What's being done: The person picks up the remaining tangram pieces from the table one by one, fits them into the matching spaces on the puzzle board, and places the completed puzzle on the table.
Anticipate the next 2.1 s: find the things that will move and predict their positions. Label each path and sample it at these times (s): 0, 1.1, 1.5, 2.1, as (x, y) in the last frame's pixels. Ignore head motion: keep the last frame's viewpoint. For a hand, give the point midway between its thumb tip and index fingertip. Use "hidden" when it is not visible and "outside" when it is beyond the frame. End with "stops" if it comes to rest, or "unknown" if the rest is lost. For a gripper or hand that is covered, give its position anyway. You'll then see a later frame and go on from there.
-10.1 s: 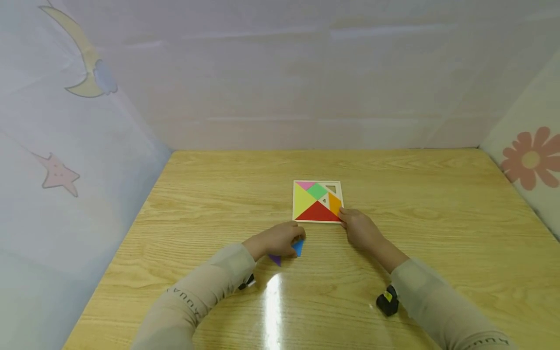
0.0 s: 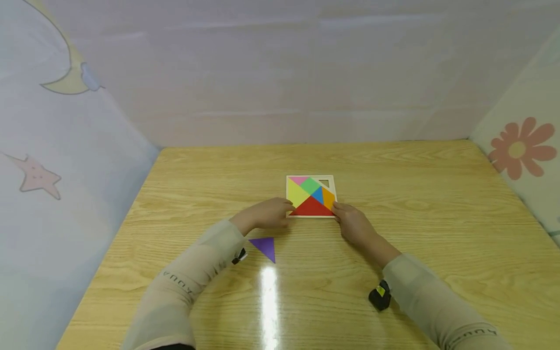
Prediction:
left hand: (299, 220) (272, 243) (269, 249) (268, 249)

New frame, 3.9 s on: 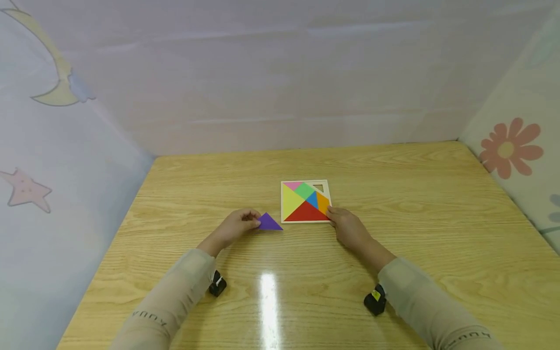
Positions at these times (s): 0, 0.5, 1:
purple triangle tangram piece: (267, 224) (274, 209) hidden
left hand: (266, 223) (271, 212) unknown

